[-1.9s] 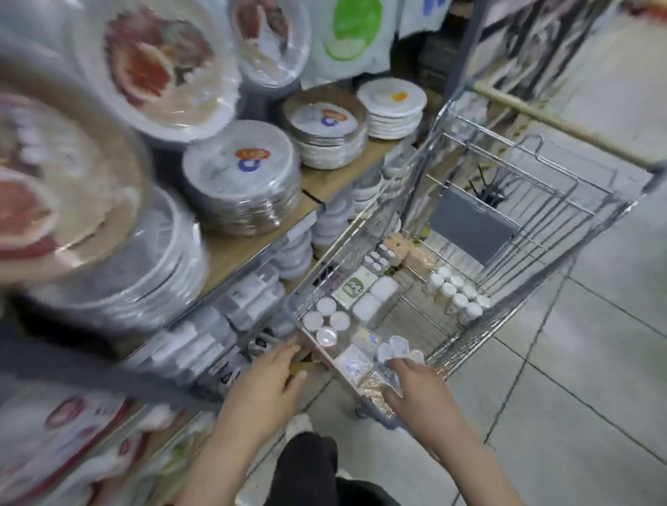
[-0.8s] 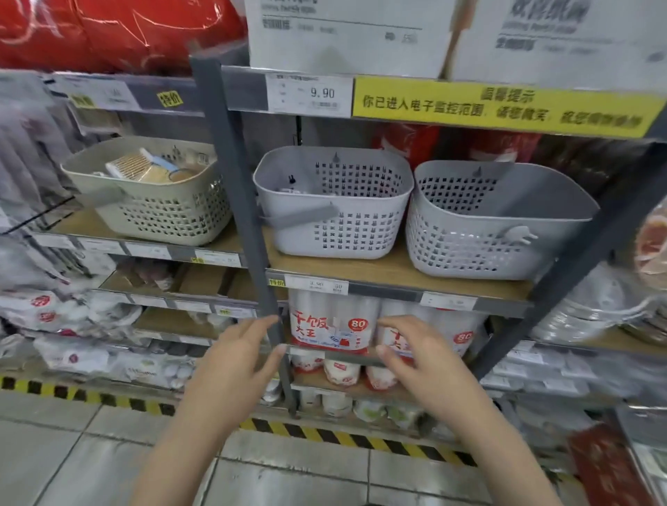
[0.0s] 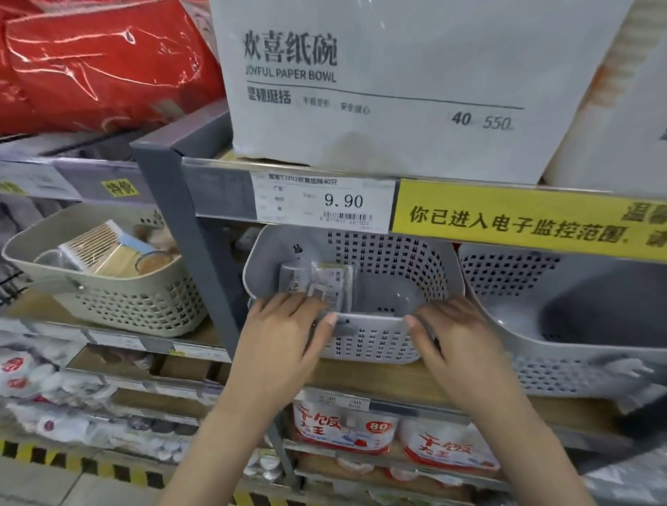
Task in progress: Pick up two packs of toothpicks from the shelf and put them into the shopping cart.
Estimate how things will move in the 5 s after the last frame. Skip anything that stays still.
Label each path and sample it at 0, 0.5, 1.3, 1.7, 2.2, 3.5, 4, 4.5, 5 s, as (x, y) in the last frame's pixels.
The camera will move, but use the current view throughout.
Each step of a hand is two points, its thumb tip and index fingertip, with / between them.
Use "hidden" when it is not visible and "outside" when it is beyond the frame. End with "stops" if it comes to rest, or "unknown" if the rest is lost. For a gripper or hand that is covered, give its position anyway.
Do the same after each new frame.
toothpick pack with white and blue label: (330, 284) (330, 284) (348, 284) (361, 280) (360, 242) outside outside outside outside
clear pack of wooden toothpicks: hidden (373, 323) (372, 326) (381, 312) (406, 273) outside outside outside outside
left hand: (328, 310)/(323, 322) (327, 310)/(313, 339) (340, 274)/(364, 258) (350, 265)/(354, 267) (335, 242)/(328, 232) outside outside outside outside
right hand: (413, 316)/(422, 337) (345, 310)/(350, 301) (385, 337)/(381, 312) (398, 310)/(390, 298) (423, 285)/(417, 265) outside outside outside outside

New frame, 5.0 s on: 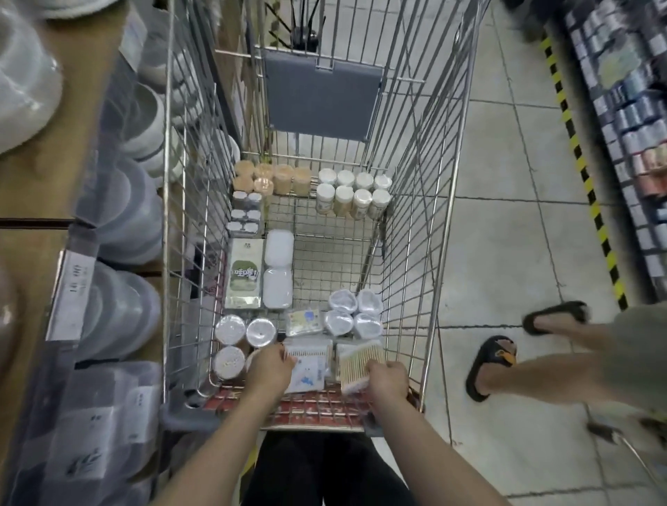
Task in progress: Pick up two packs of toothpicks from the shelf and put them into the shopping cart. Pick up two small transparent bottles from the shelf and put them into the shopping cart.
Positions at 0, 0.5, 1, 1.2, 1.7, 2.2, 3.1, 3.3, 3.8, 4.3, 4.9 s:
left hand: (293, 354)/(290, 359) (298, 354)/(299, 360) (292, 362)/(300, 362) (296, 365)/(304, 360) (291, 376)/(296, 372) outside/(201, 504) unknown
right hand: (370, 368)/(376, 365) (369, 372)/(370, 366) (349, 374)/(375, 365) (346, 373)/(352, 372) (359, 378)/(358, 366) (389, 461)/(377, 425) unknown

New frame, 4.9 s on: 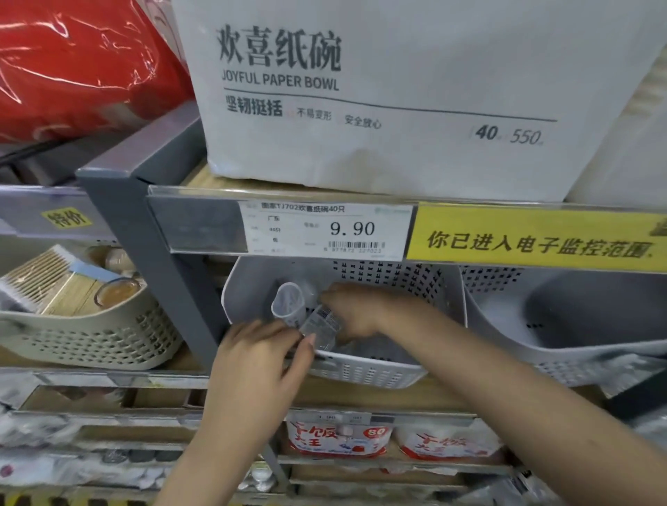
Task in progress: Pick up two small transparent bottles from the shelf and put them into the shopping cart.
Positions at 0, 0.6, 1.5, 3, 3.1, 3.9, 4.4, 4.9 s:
small transparent bottle with smiley face: (293, 300) (306, 288) (326, 268) outside outside outside outside outside
small transparent bottle with barcode: (322, 326) (324, 336) (384, 273) outside outside outside outside outside
left hand: (307, 334)/(293, 364) (305, 303)/(295, 298) (328, 284)/(315, 245) outside outside outside outside outside
right hand: (333, 341)/(320, 308) (342, 351)/(334, 320) (384, 298)/(376, 268) outside outside outside outside outside

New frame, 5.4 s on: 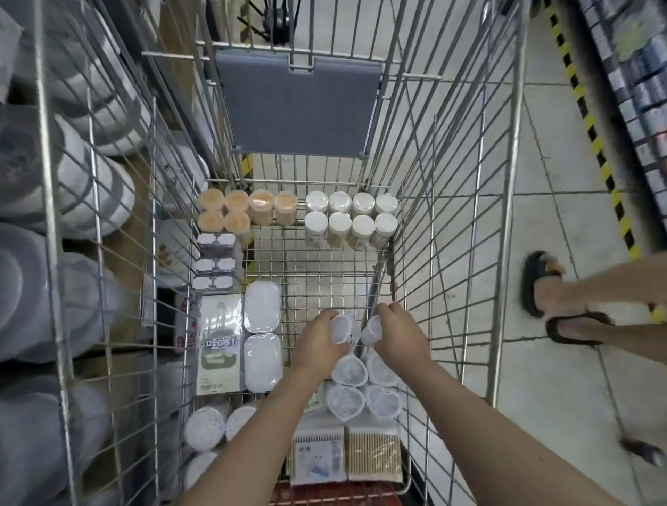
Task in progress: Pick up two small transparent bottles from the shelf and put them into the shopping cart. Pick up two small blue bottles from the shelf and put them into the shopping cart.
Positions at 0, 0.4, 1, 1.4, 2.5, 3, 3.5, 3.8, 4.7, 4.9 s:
small transparent bottle with smiley face: (343, 330) (350, 338) (351, 341) (352, 339) (352, 339) hidden hidden hidden hidden hidden
small transparent bottle with barcode: (373, 331) (372, 342) (374, 342) (375, 341) outside hidden hidden hidden hidden hidden
left hand: (349, 345)/(339, 313) (347, 350)/(346, 327) (342, 337)/(349, 326) (337, 330)/(337, 313) unknown
right hand: (384, 338)/(377, 313) (382, 346)/(373, 325) (391, 347)/(380, 322) (392, 347)/(381, 322) outside unknown

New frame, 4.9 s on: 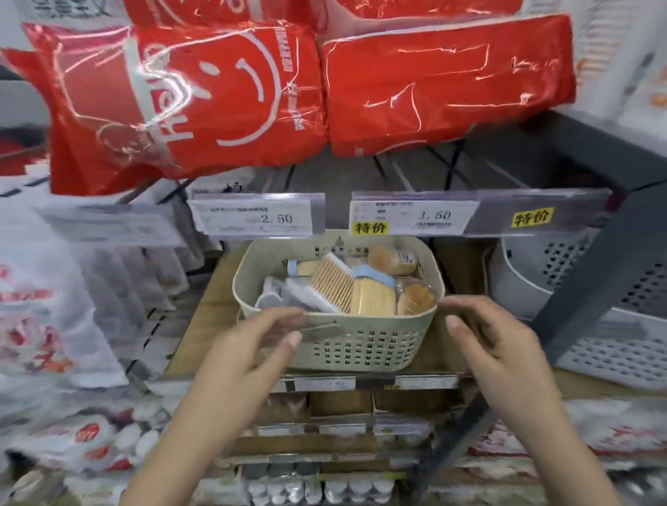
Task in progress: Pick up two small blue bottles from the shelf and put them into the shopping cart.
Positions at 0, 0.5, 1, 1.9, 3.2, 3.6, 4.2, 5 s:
small blue-lidded toothpick bottle: (303, 268) (308, 264) (309, 267) (271, 257) outside outside outside outside
small blue-lidded toothpick bottle: (373, 291) (371, 292) (371, 292) (381, 288) outside outside outside outside
left hand: (300, 328)/(312, 305) (307, 262)/(314, 249) (312, 277)/(317, 263) (292, 258)/(284, 233) outside outside outside outside
right hand: (445, 316)/(431, 302) (361, 297)/(371, 263) (357, 302)/(367, 269) (368, 305)/(375, 269) outside outside outside outside

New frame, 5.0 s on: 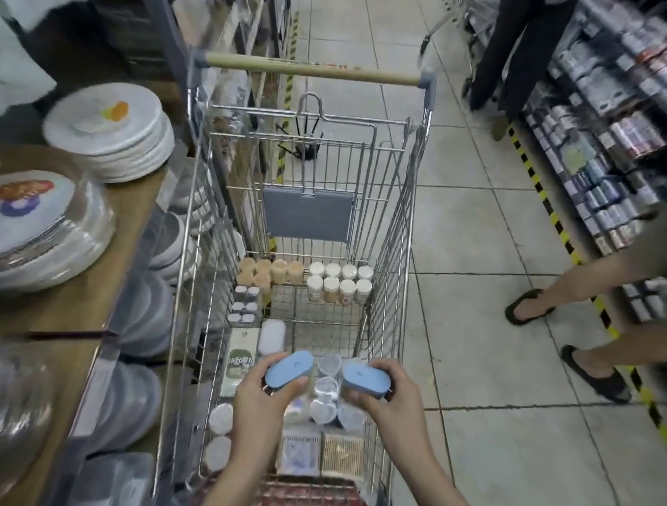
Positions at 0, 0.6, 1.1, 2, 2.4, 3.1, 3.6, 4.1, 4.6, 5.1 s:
small blue-lidded toothpick bottle: (289, 372) (325, 299) (345, 299) (358, 300) (357, 298) (358, 298) (358, 298) (358, 298) (358, 298) hidden
small blue-lidded toothpick bottle: (365, 381) (344, 313) (349, 311) (355, 315) (354, 315) (355, 311) (357, 312) (357, 312) (357, 312) hidden
left hand: (306, 372)/(295, 354) (333, 305)/(330, 291) (348, 306)/(347, 294) (351, 302)/(352, 300) (350, 300)/(352, 299) (343, 301)/(352, 294) (324, 311)/(328, 313) (265, 362)/(265, 349) outside unknown
right hand: (349, 392)/(360, 366) (339, 319)/(344, 306) (348, 318)/(348, 305) (349, 321)/(359, 312) (338, 315)/(355, 313) (340, 314)/(356, 317) (346, 324)/(350, 320) (340, 363)/(335, 349) outside unknown

